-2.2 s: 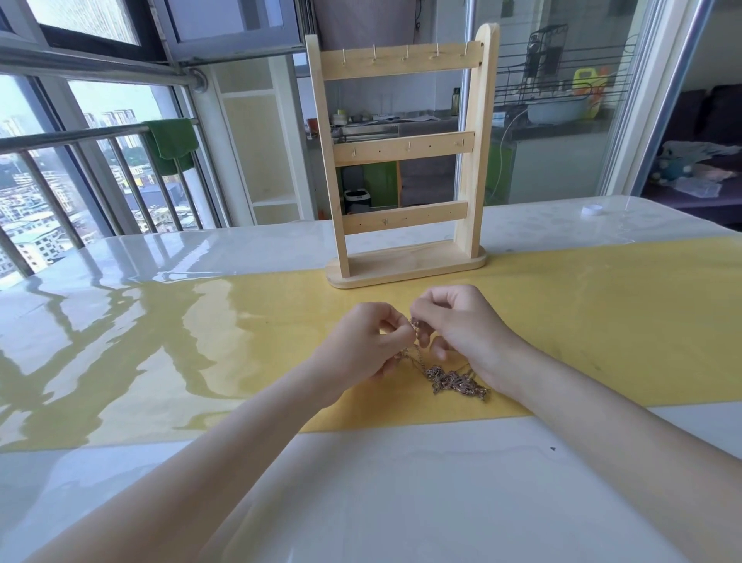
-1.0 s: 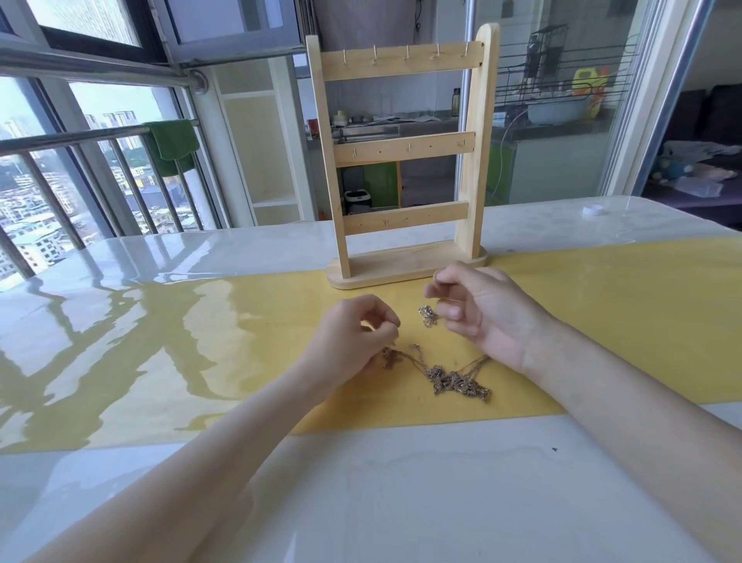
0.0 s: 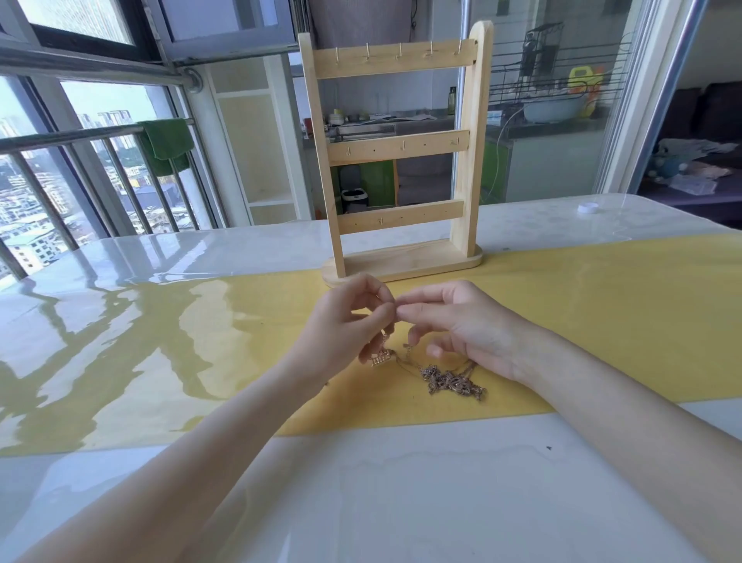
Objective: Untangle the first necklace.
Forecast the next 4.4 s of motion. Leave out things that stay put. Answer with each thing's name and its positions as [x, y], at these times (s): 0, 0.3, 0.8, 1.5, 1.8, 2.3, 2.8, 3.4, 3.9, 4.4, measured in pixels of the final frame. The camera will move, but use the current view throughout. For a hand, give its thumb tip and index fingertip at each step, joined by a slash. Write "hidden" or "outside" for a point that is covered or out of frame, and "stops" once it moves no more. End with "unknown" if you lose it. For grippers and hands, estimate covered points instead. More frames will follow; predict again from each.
thin gold chain necklace: [384, 340] [376, 322] [383, 327] [404, 316] [395, 329] [384, 330] [396, 320] [397, 331] [408, 329] [395, 322]
left hand: [386, 304]/[386, 310] [377, 282]/[377, 286] [374, 298]/[375, 301] [405, 331]/[393, 338] [401, 313]/[405, 316] [388, 295]/[394, 299] [394, 300]/[401, 310] [396, 305]/[401, 319] [398, 338]/[400, 346] [389, 303]/[392, 317]
right hand: [394, 316]/[385, 312] [388, 321]/[381, 317] [393, 313]/[394, 318] [404, 289]/[405, 305] [402, 286]/[411, 311] [393, 316]/[392, 316] [406, 300]/[412, 292] [392, 317]/[396, 318] [400, 317]/[414, 313] [400, 305]/[392, 300]

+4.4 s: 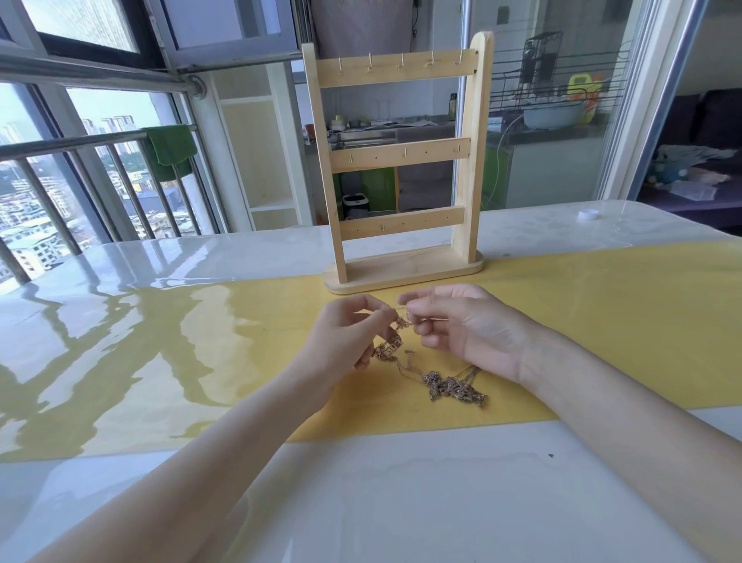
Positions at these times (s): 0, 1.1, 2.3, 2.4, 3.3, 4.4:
left hand: [391, 310]/[394, 323] [404, 312]/[409, 324] [396, 306]/[397, 312] [401, 308]/[398, 310] [397, 308]/[387, 301] [399, 307]/[401, 317]
right hand: [402, 312]/[394, 306] [419, 295]/[427, 301] [400, 309]/[406, 310] [401, 312]/[405, 304] [398, 315]/[405, 287] [399, 303]/[406, 279]

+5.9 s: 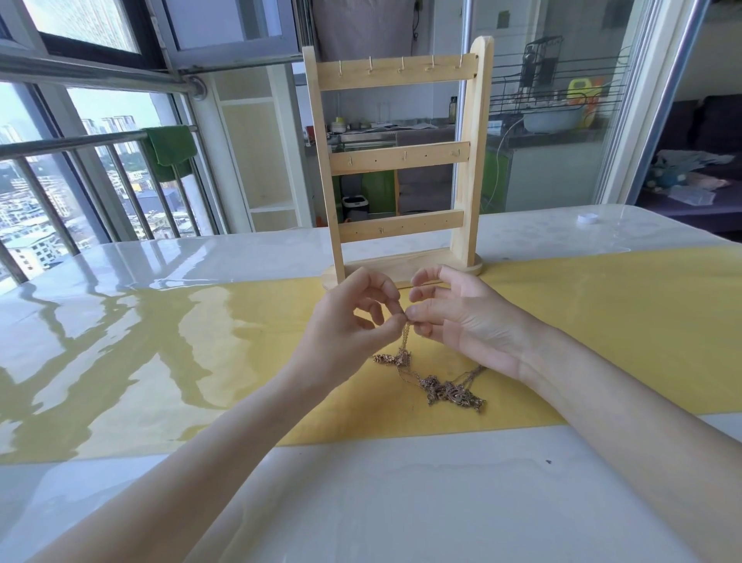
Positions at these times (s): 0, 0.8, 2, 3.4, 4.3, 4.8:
left hand: [403, 319]/[399, 304] [387, 303]/[380, 300] [387, 307]/[381, 296] [398, 314]/[396, 318] [390, 302]/[387, 311] [392, 295]/[388, 305]
right hand: [400, 315]/[407, 284] [397, 307]/[404, 284] [399, 327]/[402, 303] [399, 307]/[398, 294] [410, 310]/[409, 310] [393, 316]/[396, 322]

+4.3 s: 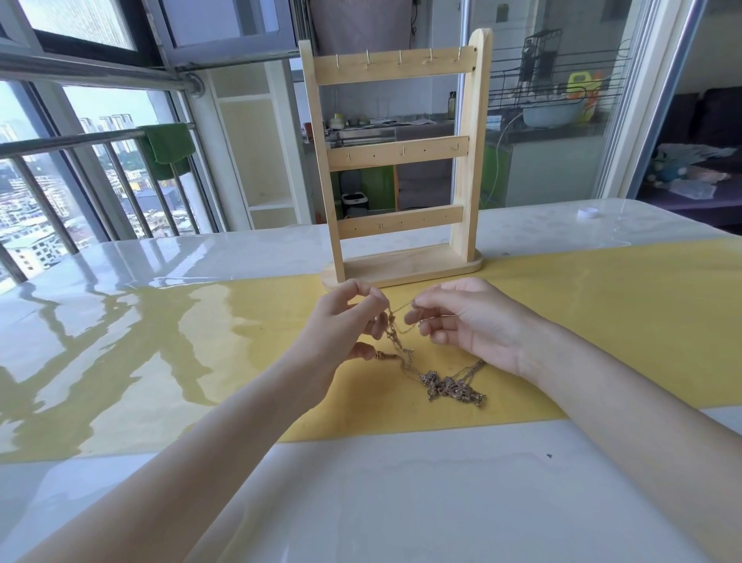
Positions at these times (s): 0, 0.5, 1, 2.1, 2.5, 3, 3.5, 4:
left hand: [389, 298]/[386, 307] [391, 291]/[387, 301] [381, 300]/[380, 310] [394, 323]/[391, 329] [383, 311]/[379, 313] [386, 311]/[387, 315] [385, 301]/[385, 306] [388, 319]/[386, 306]
right hand: [409, 306]/[409, 306] [392, 312]/[396, 318] [393, 312]/[395, 315] [396, 310]/[407, 293] [396, 312]/[399, 295] [402, 306]/[403, 304] [397, 325]/[401, 319] [394, 314]/[397, 311]

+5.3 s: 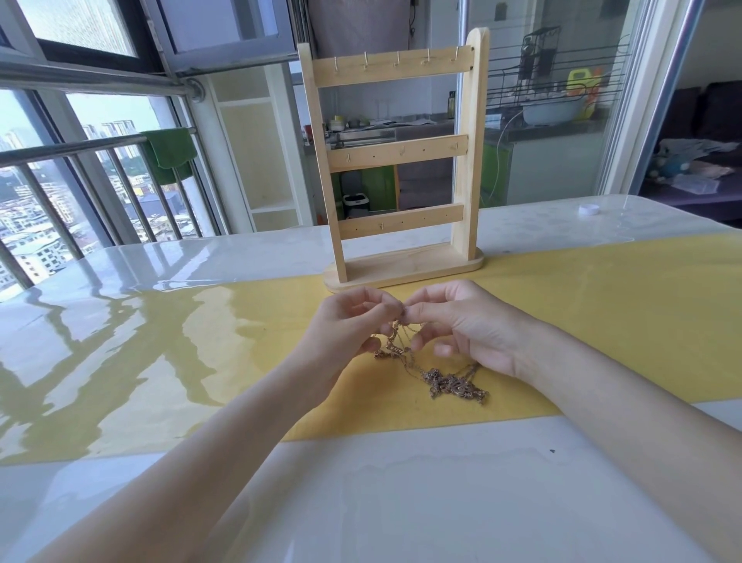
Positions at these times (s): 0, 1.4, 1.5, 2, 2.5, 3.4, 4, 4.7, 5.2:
thin gold chain necklace: [397, 334] [400, 335] [399, 333] [404, 335] [396, 316] [399, 332] [395, 317] [396, 321] [419, 322]
left hand: [398, 307]/[401, 314] [404, 312]/[406, 321] [399, 309]/[403, 319] [396, 318]/[393, 329] [392, 294]/[387, 295] [390, 314]/[391, 311] [384, 301]/[388, 310] [382, 310]/[396, 306] [405, 329]/[410, 331]
right hand: [395, 318]/[394, 315] [400, 306]/[407, 292] [400, 307]/[407, 292] [400, 311]/[408, 290] [400, 317]/[391, 294] [400, 320]/[401, 319] [394, 315]/[402, 314] [391, 308]/[393, 324] [404, 299]/[408, 309]

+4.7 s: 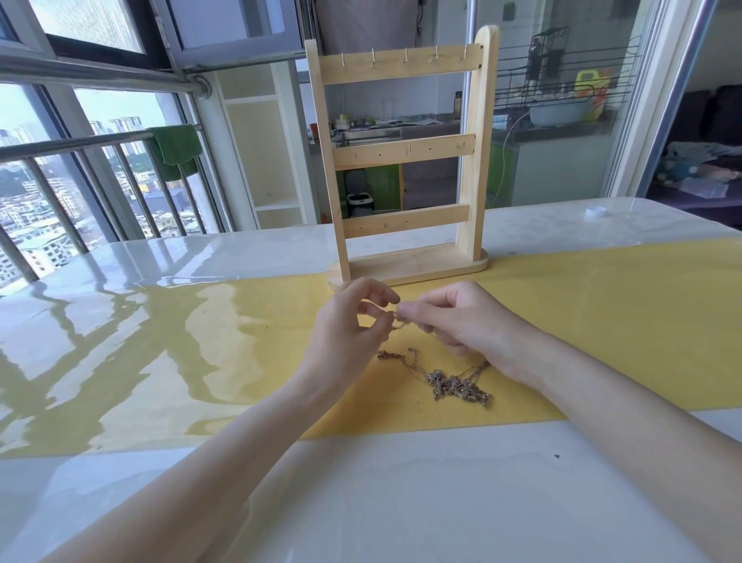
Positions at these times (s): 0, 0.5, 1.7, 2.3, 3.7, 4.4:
thin gold chain necklace: [399, 320] [423, 322] [409, 329] [415, 333] [404, 339] [411, 338]
left hand: [386, 310]/[400, 305] [408, 329]/[413, 331] [412, 320]/[407, 324] [399, 303]/[407, 310] [397, 319]/[399, 311] [405, 315]/[391, 309]
right hand: [394, 308]/[396, 324] [408, 298]/[412, 309] [405, 301]/[408, 299] [397, 308]/[396, 308] [400, 311]/[397, 319] [405, 311]/[408, 327]

